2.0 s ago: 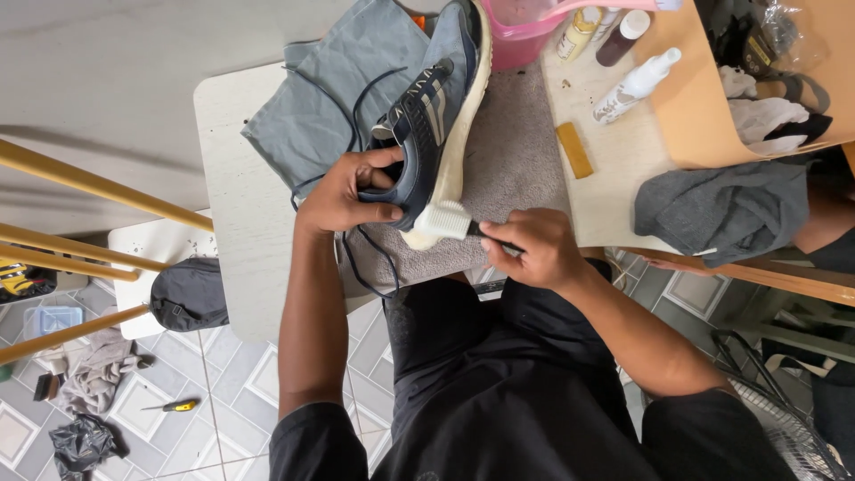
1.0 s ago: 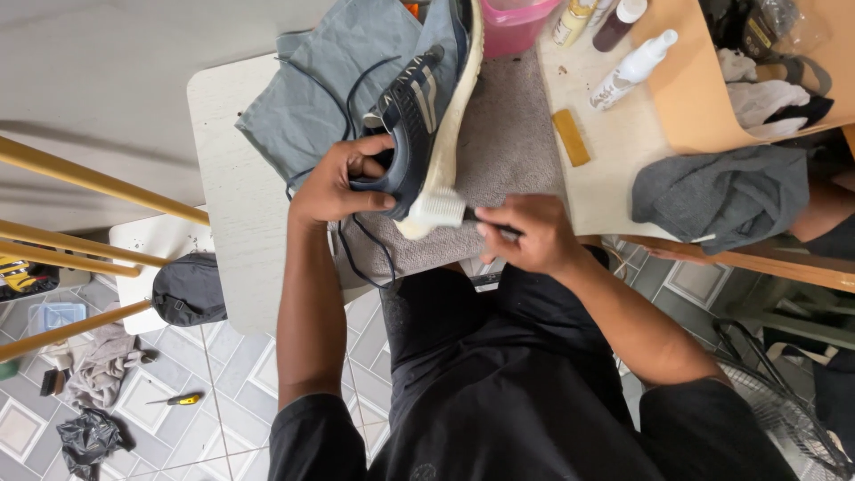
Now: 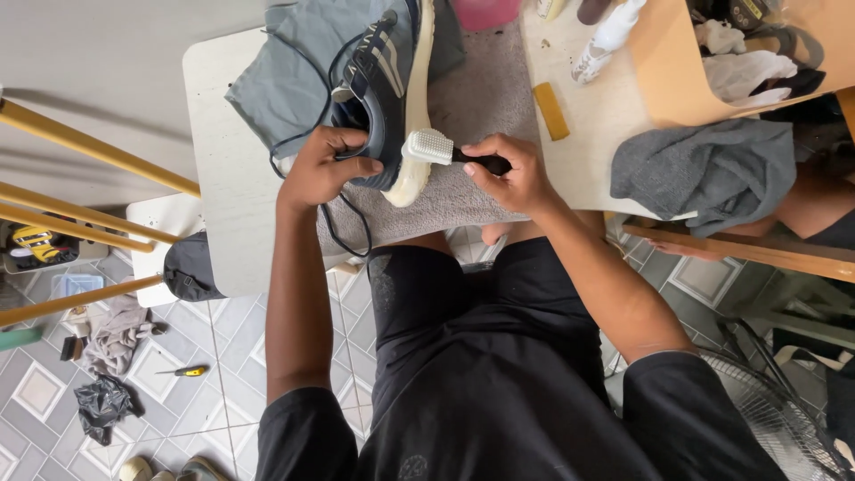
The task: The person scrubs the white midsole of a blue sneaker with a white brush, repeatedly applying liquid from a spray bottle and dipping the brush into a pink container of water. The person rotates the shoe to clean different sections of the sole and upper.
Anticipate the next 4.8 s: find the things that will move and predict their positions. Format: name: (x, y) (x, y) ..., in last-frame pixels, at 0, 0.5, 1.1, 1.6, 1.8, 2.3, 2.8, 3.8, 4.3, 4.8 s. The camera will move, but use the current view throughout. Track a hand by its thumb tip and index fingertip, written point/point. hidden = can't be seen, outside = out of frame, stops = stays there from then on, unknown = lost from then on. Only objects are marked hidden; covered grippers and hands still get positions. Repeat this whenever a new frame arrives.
white brush with black handle: (452, 154) (455, 156) (454, 166) (453, 163) (453, 166) (458, 140) (456, 169) (448, 104) (444, 102) (443, 125)
left hand: (382, 163)/(365, 174) (378, 163)/(359, 175) (384, 164)/(365, 175) (387, 164)/(359, 176) (385, 165)/(361, 177) (382, 166)/(365, 175) (374, 169)/(360, 178) stops
right hand: (468, 162)/(465, 153) (471, 164)/(470, 155) (469, 172)/(467, 163) (469, 168)/(467, 158) (467, 171)/(465, 161) (474, 156)/(470, 145) (469, 177)/(469, 168) (463, 114)/(459, 102) (460, 113)/(458, 101) (458, 133)/(457, 120)

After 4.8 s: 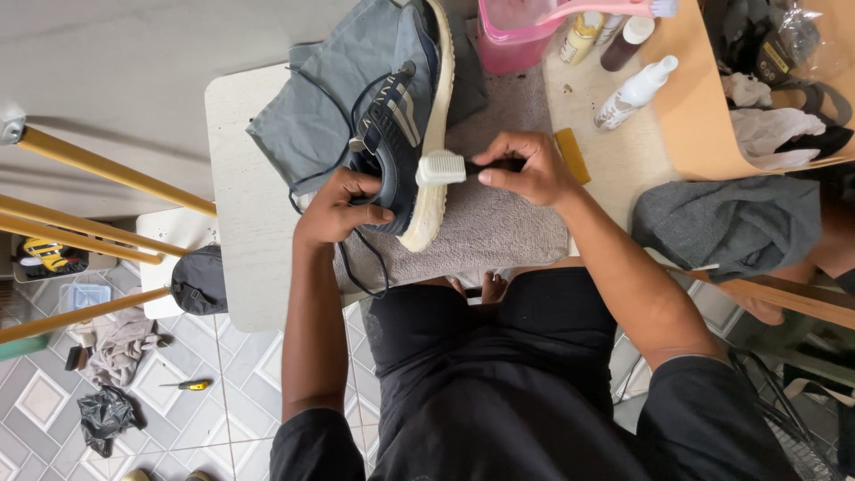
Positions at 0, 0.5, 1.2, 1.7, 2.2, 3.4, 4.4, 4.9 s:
blue sneaker with white sole: (410, 131) (410, 132) (408, 129) (405, 129) (411, 129) (343, 115) (331, 121) (335, 110)
white brush with black handle: (465, 168) (467, 148) (472, 114) (467, 135) (462, 223) (513, 37) (482, 129) (480, 124)
left hand: (389, 214)/(386, 217) (392, 214)/(386, 218) (385, 208)/(394, 205) (382, 203)/(394, 193) (389, 203)/(395, 206) (366, 78)/(328, 114) (438, 66)/(392, 90) (408, 52)/(363, 85)
right hand: (479, 176)/(478, 164) (481, 159)/(479, 145) (489, 126)/(485, 112) (481, 146)/(478, 134) (480, 235)/(476, 224) (531, 49)/(534, 44) (501, 137)/(497, 126) (496, 142)/(496, 130)

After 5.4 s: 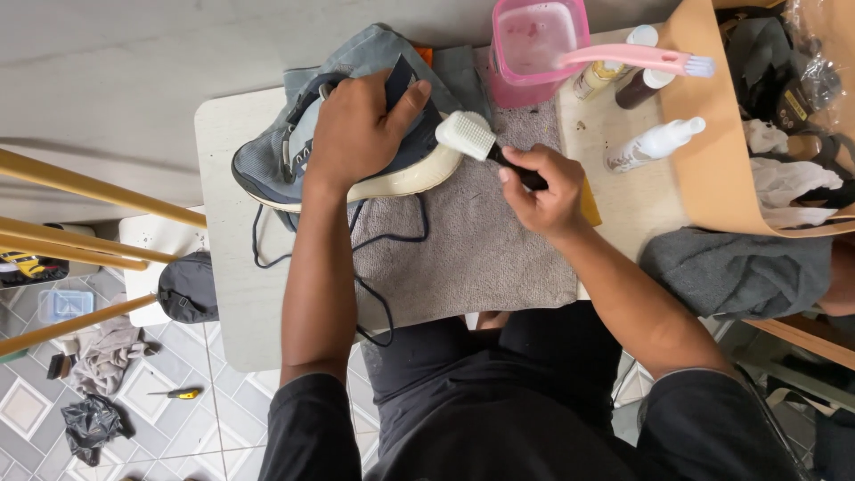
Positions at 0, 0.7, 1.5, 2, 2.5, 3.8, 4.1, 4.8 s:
blue sneaker with white sole: (341, 144) (347, 141) (349, 139) (353, 135) (357, 135) (364, 136) (364, 137) (382, 132)
white brush with black handle: (490, 150) (490, 161) (461, 180) (452, 190) (464, 172) (452, 186) (452, 196) (485, 189)
left hand: (424, 86)/(374, 116) (416, 74)/(368, 111) (416, 75)/(380, 104) (412, 66)/(376, 105) (414, 64)/(381, 102) (420, 65)/(385, 106) (424, 72)/(387, 111) (433, 105)/(385, 131)
right hand: (505, 171)/(507, 158) (509, 180)/(510, 173) (481, 191)/(480, 185) (475, 198)/(472, 193) (488, 185)/(484, 176) (475, 197)/(474, 191) (471, 203)/(471, 194) (502, 201)/(500, 190)

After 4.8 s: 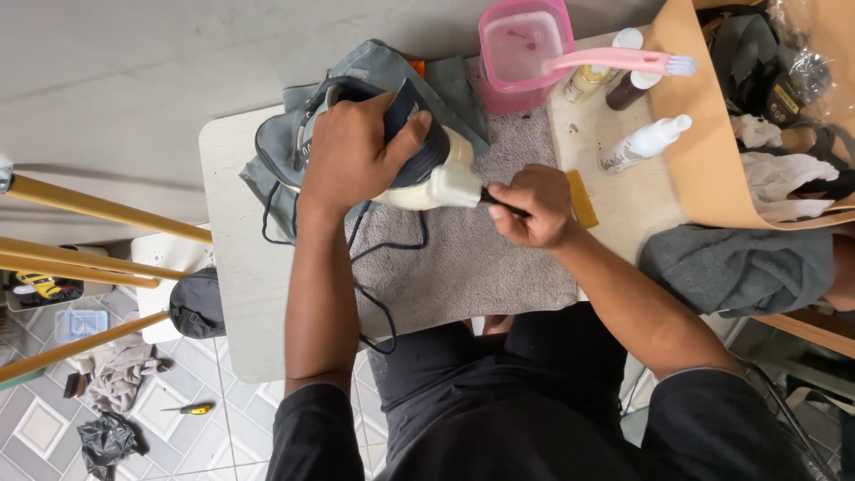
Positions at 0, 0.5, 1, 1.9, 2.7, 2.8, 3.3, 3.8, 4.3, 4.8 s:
blue sneaker with white sole: (374, 144) (374, 148) (366, 148) (377, 154) (350, 179) (350, 170) (358, 173) (360, 174) (356, 179) (360, 188)
white brush with black handle: (478, 195) (493, 181) (485, 193) (528, 120) (527, 148) (478, 239) (445, 279) (465, 258) (474, 268) (460, 291)
left hand: (423, 117)/(377, 143) (414, 135)/(380, 156) (420, 127)/(385, 153) (381, 150)/(348, 182) (327, 188)/(295, 198) (342, 184)/(310, 194) (369, 189)/(330, 201) (374, 189)/(335, 200) (359, 162)/(342, 194) (350, 155)/(339, 194)
right hand: (495, 207)/(493, 196) (504, 196)/(500, 183) (497, 205)/(493, 193) (544, 143)/(537, 131) (555, 176)/(544, 161) (498, 255)/(495, 228) (469, 302)/(463, 277) (486, 283)/(482, 264) (495, 289)/(496, 268) (482, 304)/(473, 291)

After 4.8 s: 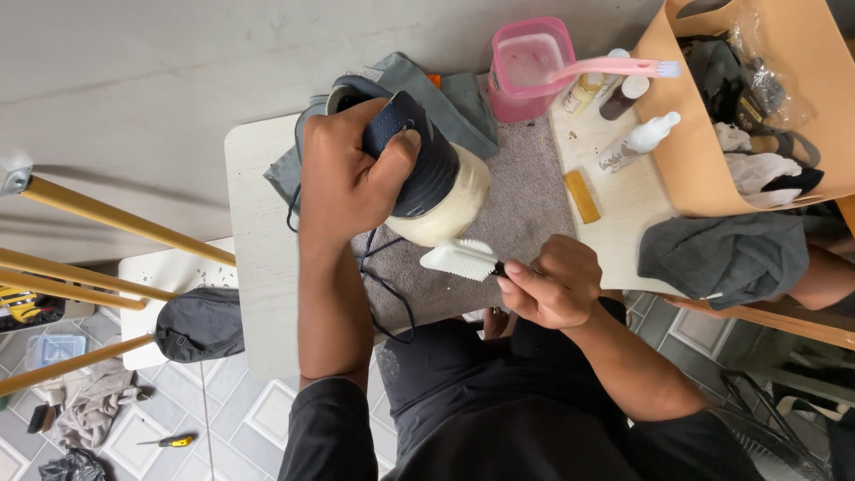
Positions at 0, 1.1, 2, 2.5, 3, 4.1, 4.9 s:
blue sneaker with white sole: (407, 160) (416, 171) (419, 219) (420, 219) (414, 223) (399, 120) (478, 202)
white brush with black handle: (488, 266) (520, 253) (514, 211) (498, 249) (544, 168) (576, 96) (519, 253)
left hand: (401, 130)/(389, 166) (419, 182)/(388, 194) (356, 267)/(359, 255) (350, 261)/(357, 253) (330, 273)/(339, 262) (420, 137)/(389, 130) (510, 136)/(485, 139)
right hand: (508, 279)/(502, 264) (530, 265)/(529, 250) (524, 229)/(518, 217) (510, 264)/(513, 248) (551, 190)/(554, 178) (602, 109)/(589, 117) (540, 273)/(536, 250)

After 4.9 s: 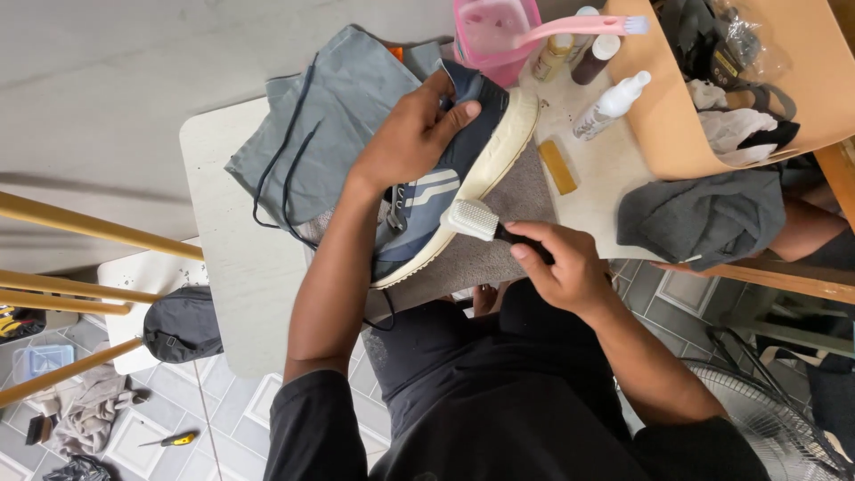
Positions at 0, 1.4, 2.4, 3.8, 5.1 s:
white brush with black handle: (494, 230) (529, 162) (531, 177) (514, 156) (516, 174)
left hand: (475, 107)/(451, 112) (480, 111)/(446, 126) (483, 114)/(464, 133) (469, 102)/(435, 121) (469, 102)/(433, 120)
right hand: (516, 249)/(511, 225) (543, 179)/(549, 165) (541, 197)/(544, 184) (539, 172)/(533, 152) (529, 193)/(533, 176)

